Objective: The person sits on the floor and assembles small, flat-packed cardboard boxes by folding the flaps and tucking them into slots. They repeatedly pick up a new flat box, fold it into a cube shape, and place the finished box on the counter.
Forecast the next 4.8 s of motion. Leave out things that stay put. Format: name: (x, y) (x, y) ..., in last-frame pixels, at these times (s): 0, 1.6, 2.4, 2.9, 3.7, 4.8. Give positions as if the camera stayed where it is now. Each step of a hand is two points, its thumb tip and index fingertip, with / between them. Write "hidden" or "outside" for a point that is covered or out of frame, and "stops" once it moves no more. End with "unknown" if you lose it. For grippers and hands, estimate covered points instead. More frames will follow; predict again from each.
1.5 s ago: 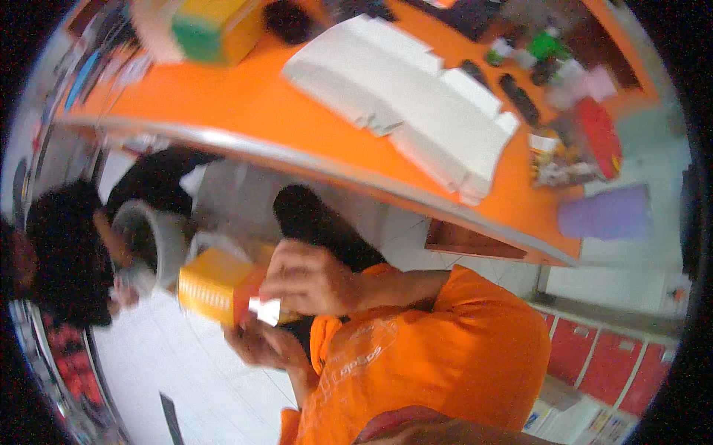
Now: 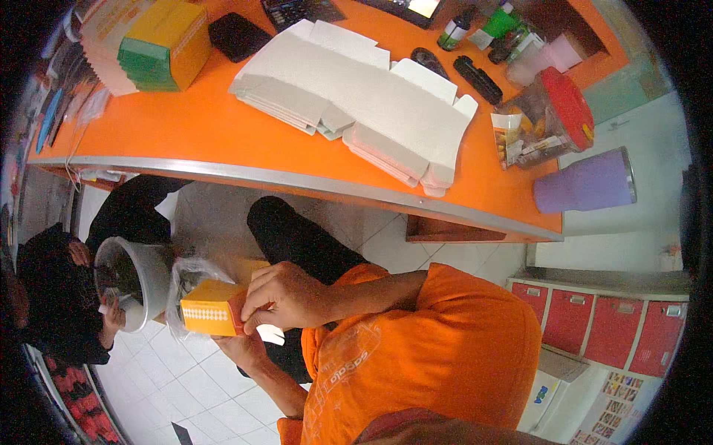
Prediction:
yellow, green and orange cardboard box: (221, 308) (229, 311) (220, 307) (216, 342) (241, 301) (272, 327)
left hand: (236, 312)/(224, 298) (251, 308)/(253, 306) (248, 312)/(236, 304) (240, 317)/(219, 313) (298, 326)/(290, 324) (318, 329)/(320, 329)
right hand: (253, 327)/(253, 317) (265, 301)/(251, 297) (252, 322)/(250, 309) (248, 338)/(235, 310) (270, 295)/(285, 287) (324, 311)/(321, 310)

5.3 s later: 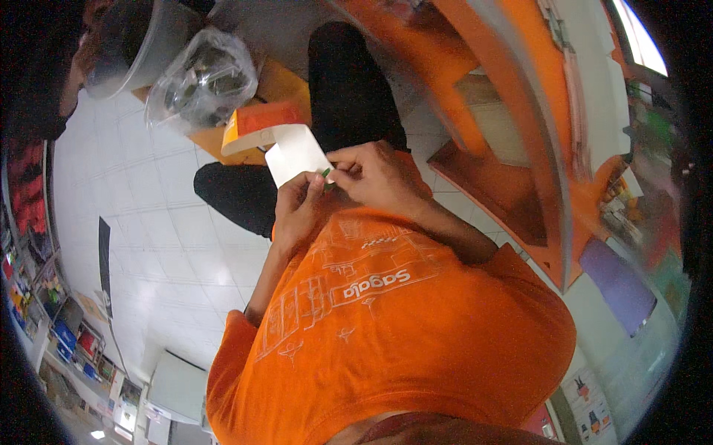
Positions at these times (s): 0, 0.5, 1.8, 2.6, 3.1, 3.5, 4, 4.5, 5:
yellow, green and orange cardboard box: (275, 139) (272, 133) (224, 123) (253, 143) (252, 144) (255, 149) (248, 154) (245, 151) (235, 145)
left hand: (321, 175)/(329, 188) (311, 171)/(317, 177) (317, 164)/(276, 133) (225, 142)/(221, 119) (224, 136)/(227, 136) (229, 138)/(230, 133) (242, 144)/(240, 142) (237, 153)/(233, 140) (240, 146)/(239, 126)
right hand: (332, 175)/(329, 164) (320, 175)/(318, 163) (278, 148)/(298, 131) (286, 143)/(261, 120) (283, 139)/(268, 120) (278, 137)/(268, 119) (272, 155)/(266, 143) (270, 162)/(266, 151) (275, 165)/(274, 152)

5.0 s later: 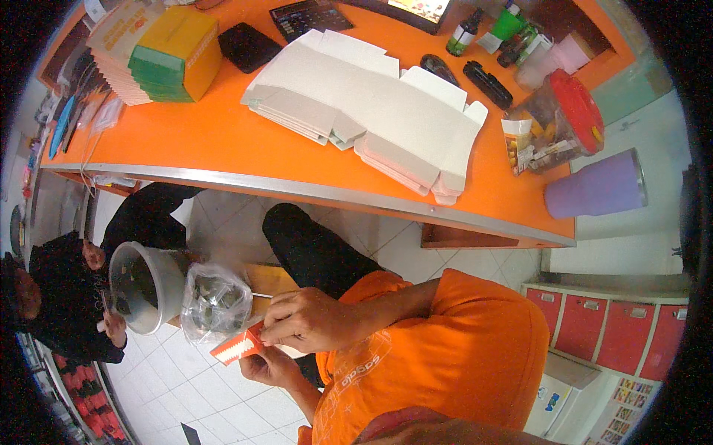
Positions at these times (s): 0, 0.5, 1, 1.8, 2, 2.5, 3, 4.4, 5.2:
yellow, green and orange cardboard box: (250, 343) (247, 345) (256, 343) (303, 349) (302, 344) (295, 344) (299, 335) (228, 250) (175, 53)
left hand: (254, 341)/(249, 329) (252, 339)/(248, 330) (272, 331)/(258, 328) (252, 331)/(257, 326) (246, 334)/(257, 326) (233, 338)/(250, 330) (266, 338)/(255, 334) (210, 299)/(153, 283) (289, 315)/(252, 296)
right hand: (273, 345)/(268, 339) (273, 342)/(268, 330) (283, 349)/(252, 329) (280, 315)/(269, 311) (268, 307)/(266, 302) (265, 313)/(263, 311) (290, 309)/(284, 303) (277, 336)/(209, 264) (137, 65)/(146, 34)

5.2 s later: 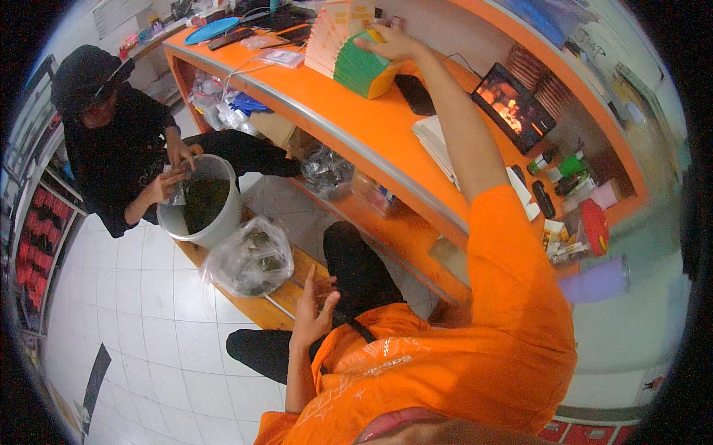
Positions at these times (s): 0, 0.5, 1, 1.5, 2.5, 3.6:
yellow, green and orange cardboard box: (368, 61) (374, 80) (375, 80) (393, 73) (393, 62) (393, 62)
flat cardboard box blank: (437, 139) (437, 139) (437, 139) (437, 139) (478, 180) (305, 247)
left hand: (337, 294)/(313, 264) (334, 291)/(317, 265) (337, 82)/(334, 71) (343, 232)/(338, 228) (336, 286)/(335, 288) (311, 272)/(301, 286)
right hand: (352, 47)/(360, 31) (347, 72)/(347, 62) (338, 65)/(340, 72) (369, 46)/(368, 30) (429, 155)/(444, 155) (332, 328)/(321, 321)

